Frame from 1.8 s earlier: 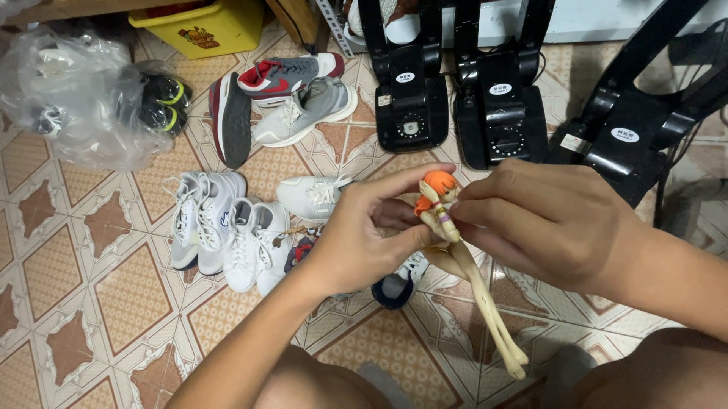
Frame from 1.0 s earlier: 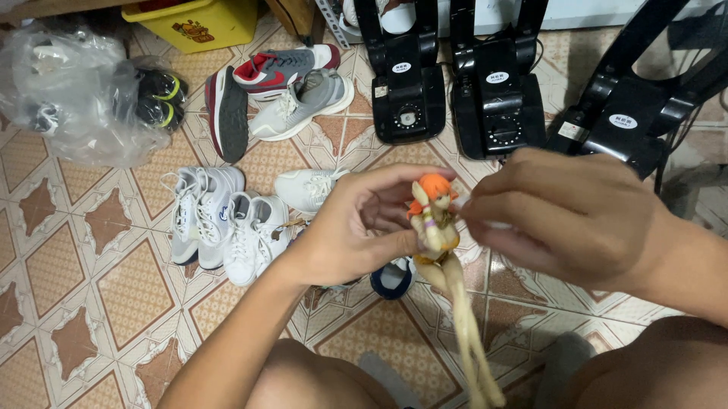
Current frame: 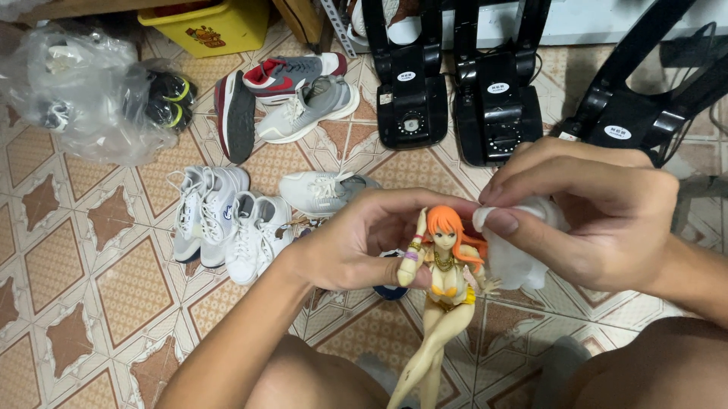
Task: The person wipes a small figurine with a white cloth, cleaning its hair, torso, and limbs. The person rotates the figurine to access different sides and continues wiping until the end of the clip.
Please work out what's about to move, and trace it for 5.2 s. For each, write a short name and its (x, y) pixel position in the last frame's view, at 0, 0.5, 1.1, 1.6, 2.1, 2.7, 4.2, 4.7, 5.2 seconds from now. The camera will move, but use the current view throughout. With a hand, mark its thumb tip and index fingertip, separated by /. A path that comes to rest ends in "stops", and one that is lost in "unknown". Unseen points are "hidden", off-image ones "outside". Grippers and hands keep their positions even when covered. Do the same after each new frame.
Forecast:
orange-haired figurine: (448, 291) (453, 284) (449, 274) (448, 268) (451, 242) (448, 233) (449, 282) (446, 288) (451, 282)
white cloth wipe: (515, 248) (517, 242) (483, 233) (501, 242) (471, 203) hidden (529, 284) (523, 285) (509, 280)
left hand: (430, 282)/(472, 209) (435, 280)/(475, 215) (428, 273)/(465, 209) (423, 260)/(451, 191) (436, 240)/(442, 172) (435, 234)/(434, 171) (412, 275)/(435, 202) (414, 284)/(435, 207) (425, 281)/(442, 204)
right hand: (490, 216)/(495, 204) (490, 229)/(500, 212) (485, 248)/(489, 233) (519, 269)/(511, 247) (481, 228)/(472, 203) (479, 223)/(456, 200) (515, 228)/(497, 235) (513, 241)/(493, 243) (520, 270)/(500, 251)

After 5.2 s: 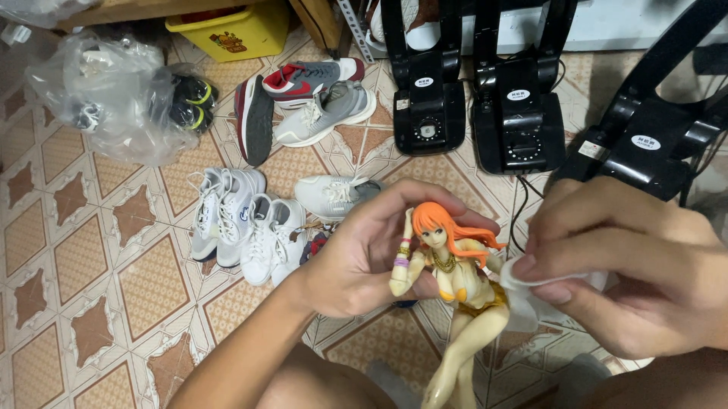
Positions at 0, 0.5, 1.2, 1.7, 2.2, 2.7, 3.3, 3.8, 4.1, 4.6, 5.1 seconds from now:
orange-haired figurine: (469, 293) (477, 279) (476, 260) (458, 242) (452, 238) (450, 233) (440, 225) (444, 225) (447, 225) (449, 232) (460, 259)
white cloth wipe: (529, 293) (513, 284) (499, 222) (538, 268) (526, 272) (521, 253) (480, 192) (472, 197) (472, 205) (495, 232) (551, 295)
left hand: (442, 291)/(460, 213) (459, 275)/(464, 201) (458, 260)/(453, 194) (445, 232)/(459, 208) (453, 236)/(452, 205) (444, 223)/(452, 200) (423, 209)/(445, 198) (428, 205)/(446, 199) (431, 208)/(449, 200) (438, 222)/(444, 202) (436, 255)/(435, 234)
right hand: (540, 284)/(520, 263) (513, 265)/(494, 239) (502, 243)/(490, 231) (501, 268)/(492, 247) (507, 278)/(480, 252) (506, 270)/(476, 244) (508, 270)/(469, 230) (501, 257)/(457, 231) (505, 253)/(457, 228) (528, 245)/(482, 238) (560, 267)/(523, 271)

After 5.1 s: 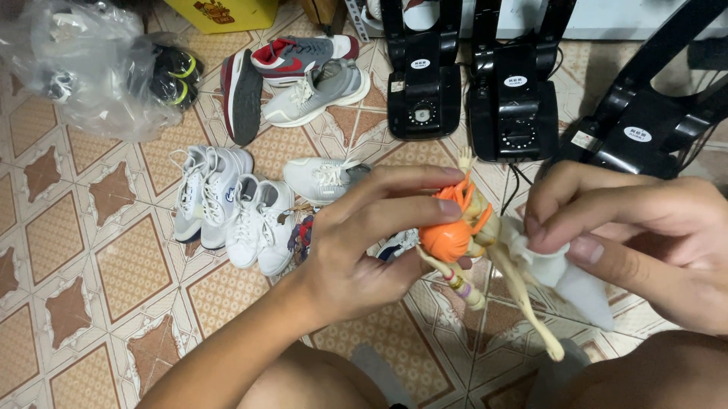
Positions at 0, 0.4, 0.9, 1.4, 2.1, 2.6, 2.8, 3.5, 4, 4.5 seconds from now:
orange-haired figurine: (475, 236) (478, 246) (473, 247) (476, 243) (482, 236) (483, 212) (472, 212) (446, 187) (436, 186) (447, 198)
white cloth wipe: (563, 276) (557, 283) (551, 281) (526, 281) (510, 265) (517, 234) (517, 225) (498, 180) (468, 176) (465, 179)
left hand: (448, 232)/(450, 209) (441, 242)/(440, 215) (427, 245)/(442, 216) (453, 265)/(441, 223) (470, 220)/(475, 191) (478, 215)/(480, 174) (469, 227)/(471, 164) (444, 177)/(434, 124) (425, 179)/(424, 153) (423, 164)/(429, 173)
right hand: (574, 248)/(534, 252) (568, 246)/(542, 267) (560, 248)/(532, 266) (561, 265)/(535, 275) (523, 274)/(519, 266) (539, 240)/(542, 222) (558, 223)/(518, 208) (475, 192)/(462, 123) (451, 194)/(435, 124) (443, 193)/(426, 166)

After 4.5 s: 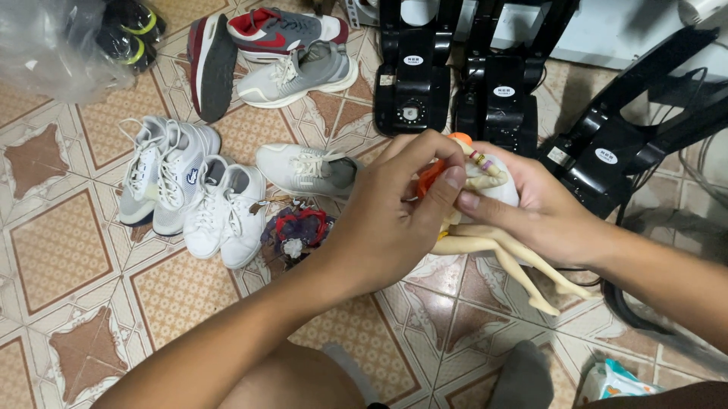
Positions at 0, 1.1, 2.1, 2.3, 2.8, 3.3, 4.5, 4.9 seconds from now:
orange-haired figurine: (461, 204) (475, 209) (530, 202) (525, 210) (508, 217) (511, 202) (526, 225) (497, 241)
white cloth wipe: (491, 187) (487, 190) (402, 211) (426, 230) (430, 247) (450, 217) (449, 235) (436, 217)
left hand: (461, 169)/(461, 179) (423, 200)/(429, 208) (363, 179)/(362, 195) (378, 186)/(375, 197) (402, 182)/(405, 183) (452, 252)/(463, 198) (418, 223)/(437, 211) (436, 202)/(437, 202)
right hand: (459, 199)/(440, 168) (480, 214)/(474, 145) (525, 226)/(575, 146) (557, 251)/(562, 161) (520, 243)/(548, 171) (520, 224)/(557, 158) (518, 243)/(595, 189) (508, 245)/(493, 170)

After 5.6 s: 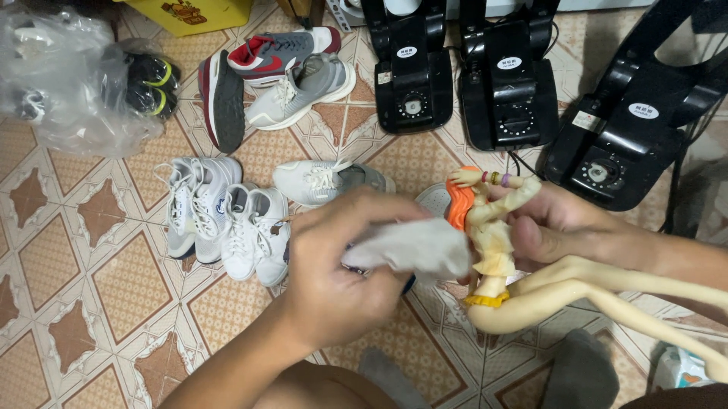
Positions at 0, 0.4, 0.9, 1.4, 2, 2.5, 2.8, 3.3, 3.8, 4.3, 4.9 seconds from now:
orange-haired figurine: (494, 261) (481, 265) (475, 264) (478, 256) (477, 246) (528, 236) (540, 229) (513, 240) (500, 244) (509, 247) (537, 257)
white cloth wipe: (415, 248) (447, 276) (448, 261) (443, 251) (411, 253) (410, 262) (426, 267) (431, 266) (444, 273) (461, 264) (466, 283)
left hand: (398, 251)/(421, 216) (428, 254)/(455, 241) (437, 252)/(450, 229) (427, 228)/(446, 221) (388, 248)/(420, 218) (404, 250)/(424, 228) (402, 258)/(438, 235) (403, 255)/(443, 238) (436, 256)/(454, 247) (446, 263)/(465, 264) (461, 334)/(487, 271)
right hand: (518, 233)/(458, 229) (500, 264)/(457, 204) (488, 250)/(449, 229) (489, 245)/(448, 214) (487, 212)/(444, 213) (539, 179)/(481, 219) (565, 188)/(537, 174) (547, 193)/(480, 219) (512, 207)/(477, 172) (535, 234)/(471, 171) (572, 261)/(509, 193)

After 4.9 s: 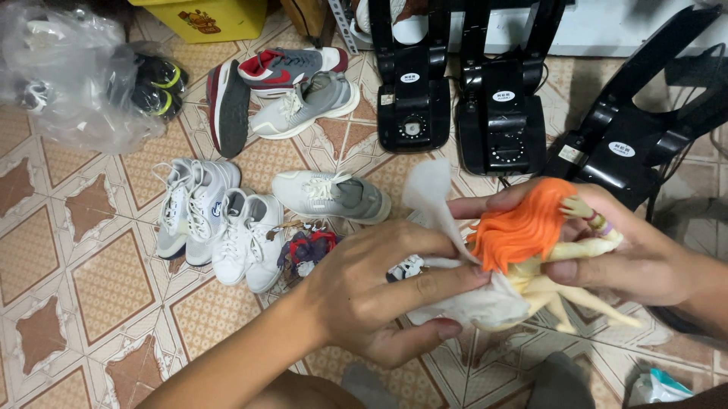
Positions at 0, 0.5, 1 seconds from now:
white cloth wipe: (461, 284) (448, 285) (389, 243)
left hand: (454, 329)/(479, 274) (387, 332)/(441, 272) (352, 244)/(372, 218)
right hand: (553, 272)/(500, 209) (565, 270)/(493, 215) (581, 265)/(510, 200)

